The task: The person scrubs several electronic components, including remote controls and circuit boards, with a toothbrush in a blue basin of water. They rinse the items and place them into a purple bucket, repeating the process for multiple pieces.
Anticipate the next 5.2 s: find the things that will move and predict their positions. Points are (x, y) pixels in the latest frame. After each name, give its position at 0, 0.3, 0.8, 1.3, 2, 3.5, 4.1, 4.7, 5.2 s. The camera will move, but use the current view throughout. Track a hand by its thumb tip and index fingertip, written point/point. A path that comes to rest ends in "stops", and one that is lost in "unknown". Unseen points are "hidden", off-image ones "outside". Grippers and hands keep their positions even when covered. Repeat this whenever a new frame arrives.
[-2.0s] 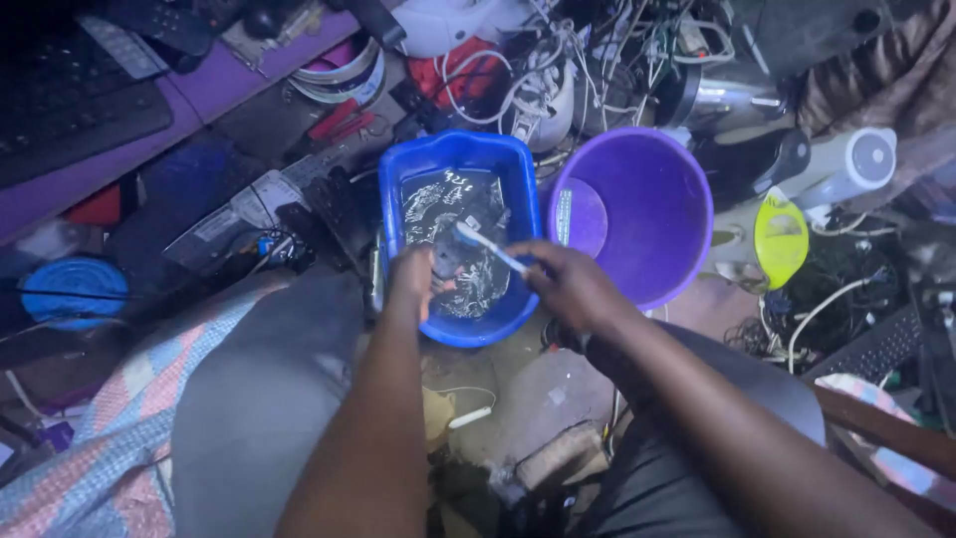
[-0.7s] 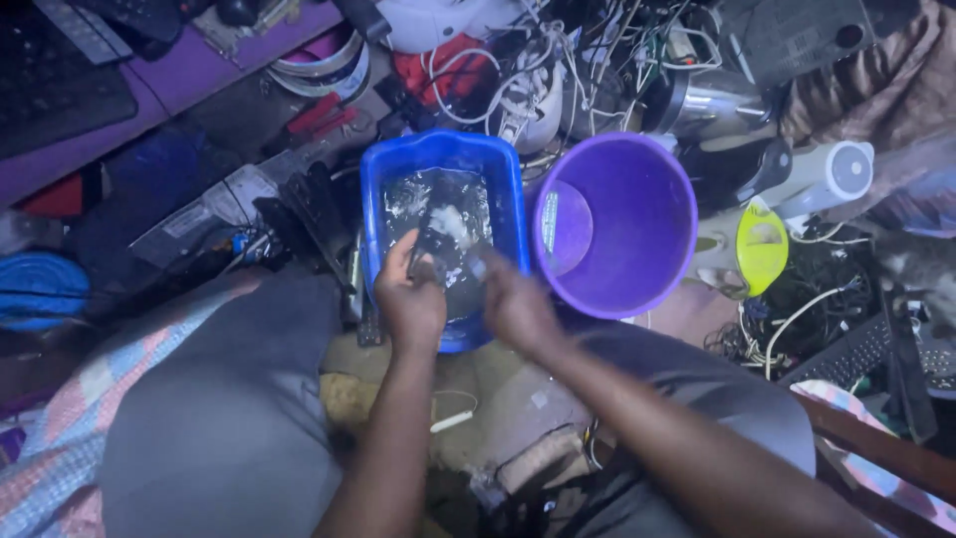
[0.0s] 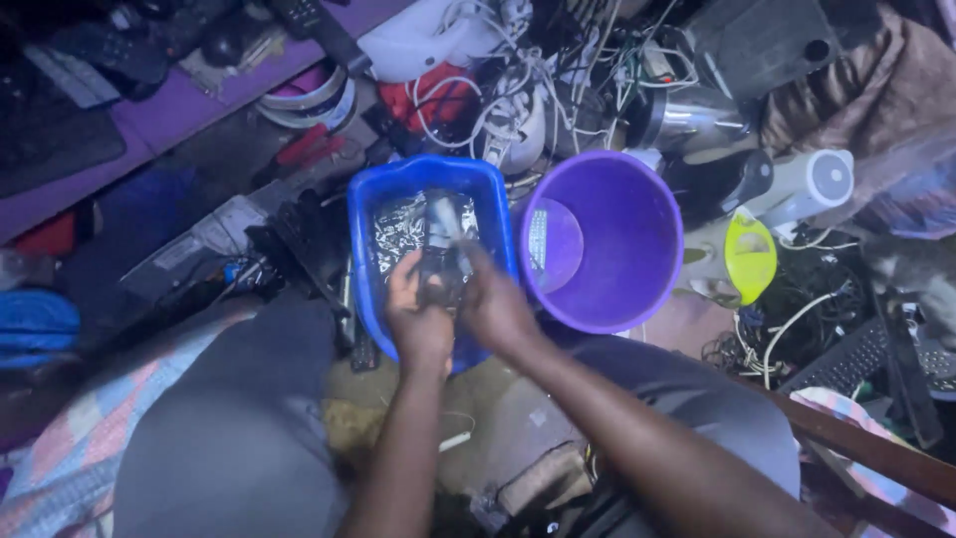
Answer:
white and blue toothbrush: (459, 244) (478, 229) (463, 257) (448, 284) (456, 273) (450, 300) (447, 304) (473, 297) (478, 254)
black remote control casing: (438, 248) (422, 244) (429, 252) (435, 261) (439, 246) (419, 235) (410, 232) (427, 291) (453, 264)
left hand: (436, 279)/(420, 253) (418, 277)/(405, 253) (422, 300)/(418, 275) (430, 248)/(435, 262) (432, 235)/(439, 240) (396, 218)/(433, 226) (382, 224)/(403, 226) (425, 294)/(407, 292) (484, 259)/(462, 220)
right hand: (469, 287)/(456, 239) (489, 265)/(478, 223) (477, 317)/(469, 298) (454, 311)/(449, 308) (465, 293)/(448, 267) (461, 321)/(447, 321) (463, 326)/(449, 319) (482, 315)/(476, 302) (496, 284)/(474, 253)

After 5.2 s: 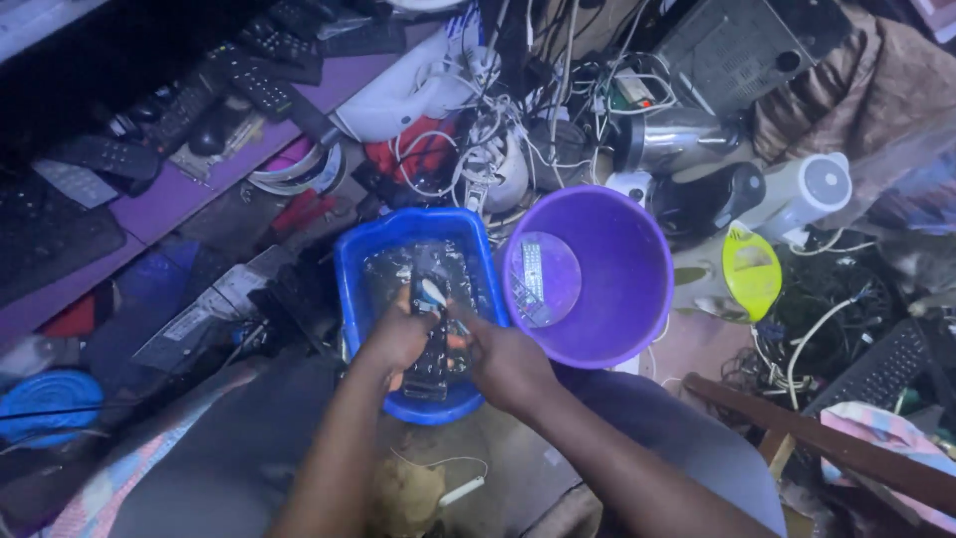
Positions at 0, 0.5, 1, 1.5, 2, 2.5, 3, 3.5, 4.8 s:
white and blue toothbrush: (453, 314) (436, 294) (459, 288) (454, 301) (460, 290) (437, 312) (446, 286) (423, 335) (415, 301)
black remote control casing: (427, 326) (412, 311) (406, 320) (400, 329) (409, 325) (398, 327) (430, 316) (394, 263) (390, 244)
left hand: (455, 319)/(436, 281) (433, 316)/(420, 282) (459, 315)/(437, 273) (433, 312)/(420, 282) (433, 311)/(411, 274) (402, 311)/(409, 268) (392, 272)/(403, 247) (357, 237)/(369, 213) (354, 215)/(372, 200)
right hand: (472, 342)/(451, 312) (458, 328)/(433, 298) (482, 316)/(453, 280) (465, 313)/(441, 290) (473, 306)/(454, 287) (462, 345)/(428, 314) (471, 336)/(448, 279) (443, 383)/(425, 326) (424, 344)/(409, 286)

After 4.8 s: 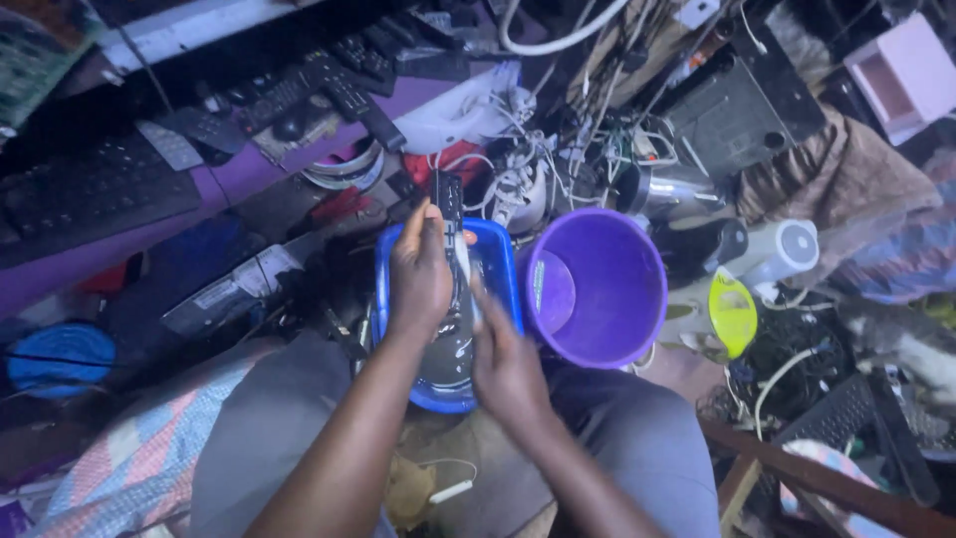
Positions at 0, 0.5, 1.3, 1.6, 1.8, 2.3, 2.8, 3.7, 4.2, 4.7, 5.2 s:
white and blue toothbrush: (471, 288) (480, 261) (470, 268) (460, 315) (463, 316) (462, 316) (489, 263) (449, 296) (458, 303) (474, 287) (533, 246)
black remote control casing: (448, 239) (457, 233) (443, 232) (417, 207) (427, 204) (414, 212) (436, 224) (410, 177) (418, 173) (433, 174) (450, 225)
left hand: (428, 209)/(434, 200) (446, 206)/(447, 197) (425, 206)/(424, 192) (396, 185)/(393, 168) (412, 181)/(405, 163) (381, 187)/(400, 178) (400, 190)/(453, 202) (380, 186)/(445, 182) (393, 183)/(457, 187) (405, 187)/(468, 194) (436, 226)/(468, 246)
right hand: (474, 325)/(467, 275) (489, 299)/(481, 249) (479, 302)/(471, 260) (471, 352)/(460, 309) (475, 353)/(464, 308) (484, 362)/(461, 320) (475, 304)/(471, 307) (466, 332)/(457, 335) (474, 334)/(463, 336) (490, 315)/(479, 316) (557, 289)/(549, 285)

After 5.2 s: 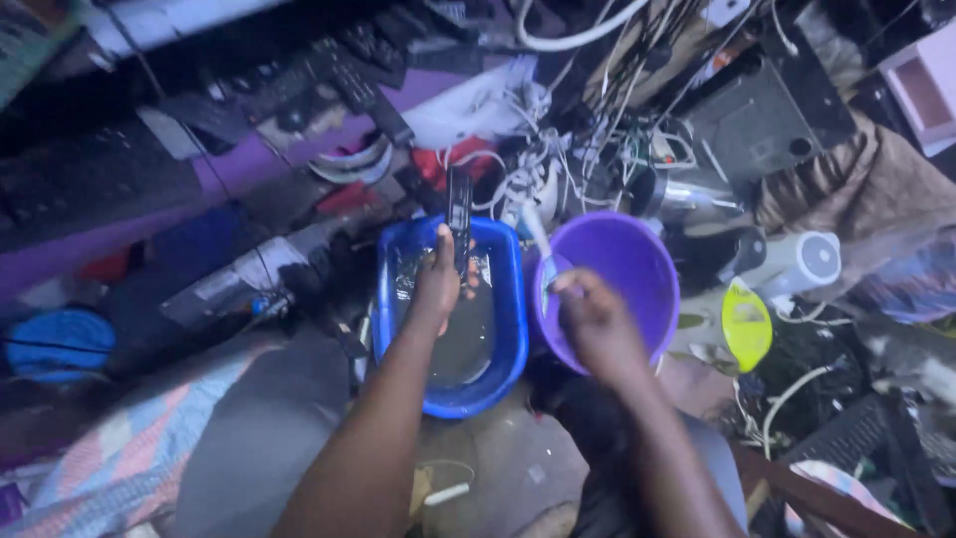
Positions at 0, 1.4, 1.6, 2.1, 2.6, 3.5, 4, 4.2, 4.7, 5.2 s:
white and blue toothbrush: (544, 251) (549, 283) (539, 285) (514, 317) (512, 323) (548, 270) (575, 257) (587, 252) (609, 246) (634, 251)
black remote control casing: (459, 224) (491, 312) (477, 312) (470, 263) (472, 251) (478, 258) (469, 287) (464, 312) (440, 321) (447, 306)
left hand: (444, 224)/(476, 246) (488, 330)/(523, 318) (466, 246)/(519, 304) (452, 223)/(505, 248) (454, 215)/(507, 236) (499, 288)/(455, 224) (468, 261)/(475, 268) (476, 292)/(466, 293) (457, 335)/(438, 316) (458, 313)/(431, 292)
right hand: (566, 298)/(558, 293) (563, 295)/(542, 265) (541, 303)/(531, 308) (538, 344)/(514, 311) (533, 348)/(510, 320) (561, 293)/(545, 283) (584, 277)/(568, 275) (597, 270)/(579, 271) (612, 267)/(598, 268) (617, 240)/(602, 265)

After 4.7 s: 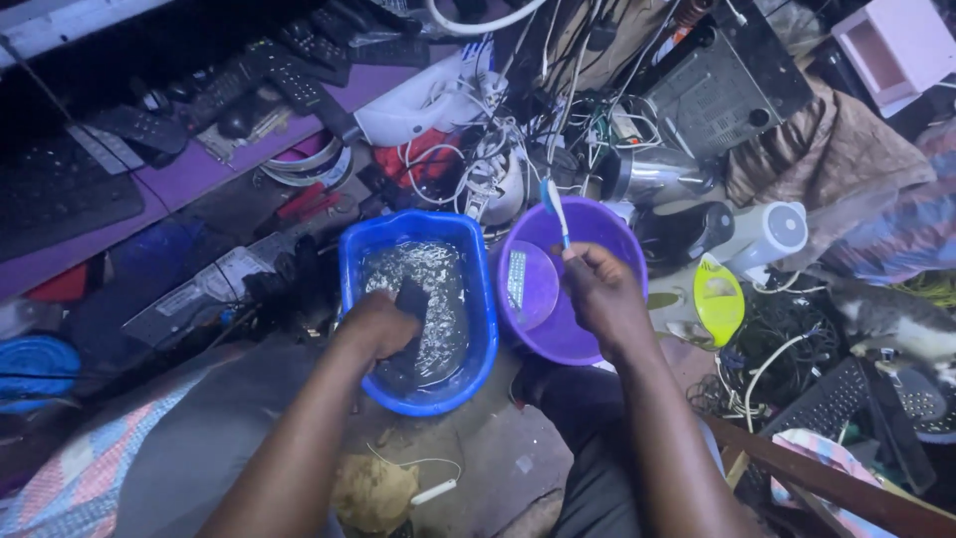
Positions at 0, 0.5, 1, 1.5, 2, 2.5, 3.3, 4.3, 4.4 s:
white and blue toothbrush: (563, 232) (602, 233) (553, 292) (558, 295) (631, 257) (590, 243) (518, 252) (598, 226) (596, 228)
black remote control casing: (406, 321) (417, 305) (440, 332) (445, 318) (438, 287) (445, 294) (464, 304) (477, 265) (477, 266)
green and orange circuit board: (515, 279) (515, 279) (515, 279) (532, 260) (556, 219) (536, 153) (499, 165) (495, 200) (488, 205)
left hand: (423, 334)/(405, 316) (427, 311)/(401, 292) (451, 308)/(423, 289) (468, 325)/(427, 301) (451, 313)/(426, 274) (453, 293)/(473, 284) (511, 307)/(513, 273) (500, 330)/(510, 283) (498, 331)/(510, 286)
right hand: (567, 252)/(554, 255) (585, 223)/(573, 250) (538, 303)/(535, 308) (532, 296)/(539, 290) (592, 258)/(587, 250) (541, 242)/(536, 232) (468, 274)/(478, 261) (549, 236)/(552, 227) (546, 238)/(549, 228)

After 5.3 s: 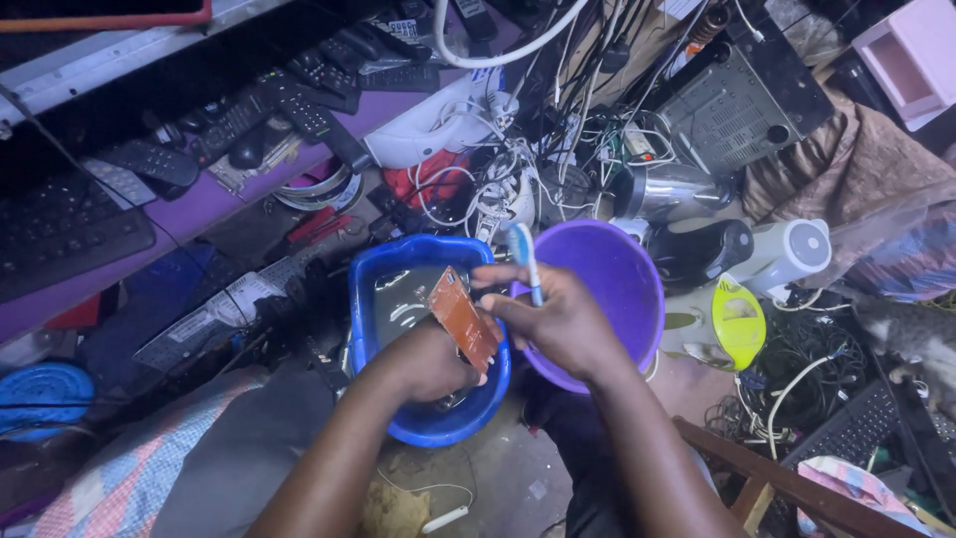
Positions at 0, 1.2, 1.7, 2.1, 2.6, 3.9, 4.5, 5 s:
white and blue toothbrush: (535, 287) (543, 267) (480, 301) (486, 293) (487, 286) (486, 304) (488, 354) (510, 355)
black remote control casing: (463, 344) (465, 363) (453, 363) (443, 362) (444, 358) (450, 319) (445, 278) (437, 273)
green and orange circuit board: (463, 321) (481, 317) (467, 316) (464, 320) (456, 314) (440, 307) (424, 283) (416, 289)
left hand: (492, 380)/(493, 340) (514, 311)/(514, 318) (475, 324)/(481, 329) (485, 322)/(487, 335) (472, 343)/(482, 330) (491, 357)/(485, 333) (435, 254)/(424, 323) (425, 246)/(423, 311)
right hand: (485, 302)/(476, 271) (499, 275)/(510, 244) (477, 308)/(465, 289) (485, 298)/(474, 282) (482, 294)/(474, 275) (488, 312)/(475, 299) (486, 355)/(469, 346) (530, 361)/(503, 345)

